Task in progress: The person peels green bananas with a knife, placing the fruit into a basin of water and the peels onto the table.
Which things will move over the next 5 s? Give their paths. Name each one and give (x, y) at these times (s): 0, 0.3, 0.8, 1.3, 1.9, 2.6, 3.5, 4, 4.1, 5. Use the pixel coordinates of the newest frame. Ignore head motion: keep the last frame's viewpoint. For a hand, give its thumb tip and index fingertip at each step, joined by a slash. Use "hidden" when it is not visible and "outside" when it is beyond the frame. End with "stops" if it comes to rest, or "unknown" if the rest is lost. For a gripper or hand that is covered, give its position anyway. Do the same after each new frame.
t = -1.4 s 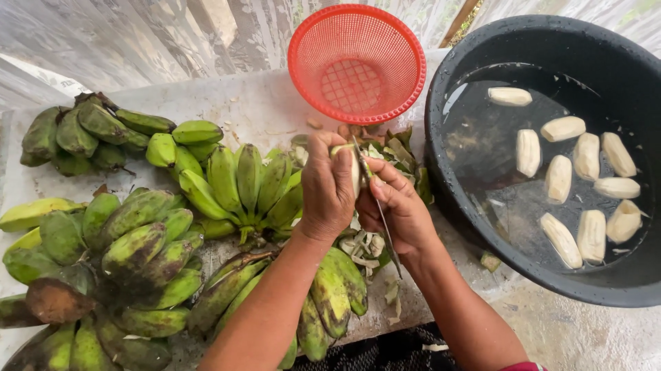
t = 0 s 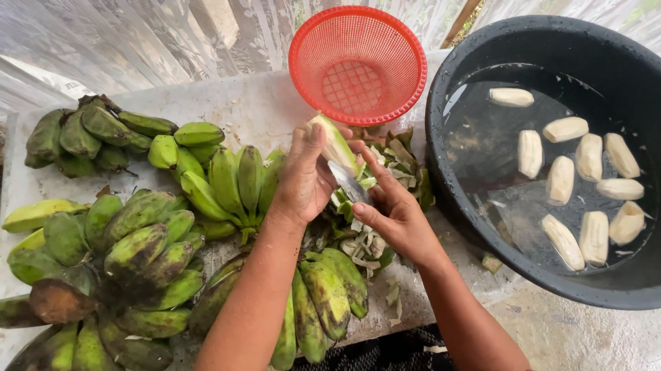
partly peeled green banana: (335, 144) (337, 147) (339, 149) (348, 152) (348, 150) (343, 150) (338, 149) (357, 154) (359, 153) (362, 160)
metal kitchen knife: (362, 198) (362, 194) (369, 200) (380, 215) (381, 205) (372, 203) (397, 216) (387, 204) stops
left hand: (309, 126)/(329, 124) (309, 125)/(333, 124) (319, 130)/(334, 125) (339, 141)/(344, 122) (336, 140)/(346, 118) (316, 129)/(343, 121) (319, 133)/(335, 114) (370, 176)/(367, 133) (370, 175)/(366, 131) (373, 173)/(371, 137)
right hand: (354, 208)/(365, 149) (352, 205)/(359, 158) (361, 193)/(362, 165) (381, 190)/(373, 173) (389, 184)/(377, 169) (369, 209)/(368, 172) (388, 190)/(379, 173) (374, 188)/(376, 138) (373, 190)/(373, 139) (398, 169)/(383, 166)

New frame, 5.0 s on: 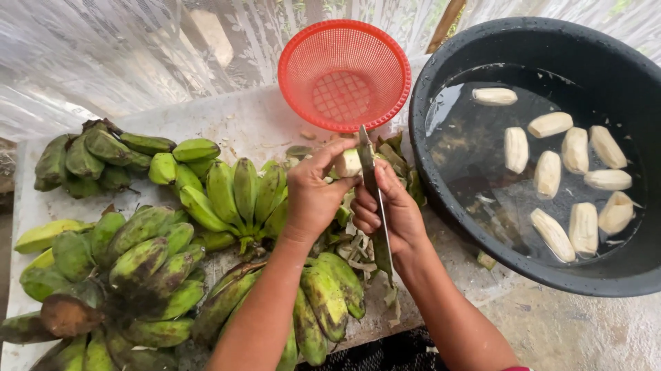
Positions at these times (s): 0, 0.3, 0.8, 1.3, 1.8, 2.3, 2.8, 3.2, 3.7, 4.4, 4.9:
partly peeled green banana: (348, 164) (343, 162) (338, 153) (351, 166) (337, 162) (330, 156) (340, 157) (335, 158) (339, 171) (310, 163) (325, 167)
metal kitchen knife: (377, 203) (384, 206) (373, 210) (373, 197) (387, 203) (370, 216) (370, 212) (372, 212) (387, 220) (382, 239) (350, 222)
left hand: (360, 176)/(355, 142) (356, 179)/(349, 141) (351, 172)/(343, 129) (361, 182)/(356, 144) (339, 168)/(337, 133) (332, 158)/(327, 130) (351, 167)/(336, 131) (335, 163)/(333, 132) (327, 153)/(341, 138) (301, 145)/(323, 141) (311, 146)/(332, 143)
right hand: (383, 171)/(369, 169) (391, 167)/(373, 190) (363, 190)/(361, 148) (372, 165)/(368, 169) (390, 175)/(373, 177) (365, 196)/(353, 168) (368, 186)/(361, 173) (372, 189)/(365, 177) (386, 197)/(374, 189) (381, 217)/(368, 190) (340, 232)/(351, 166)

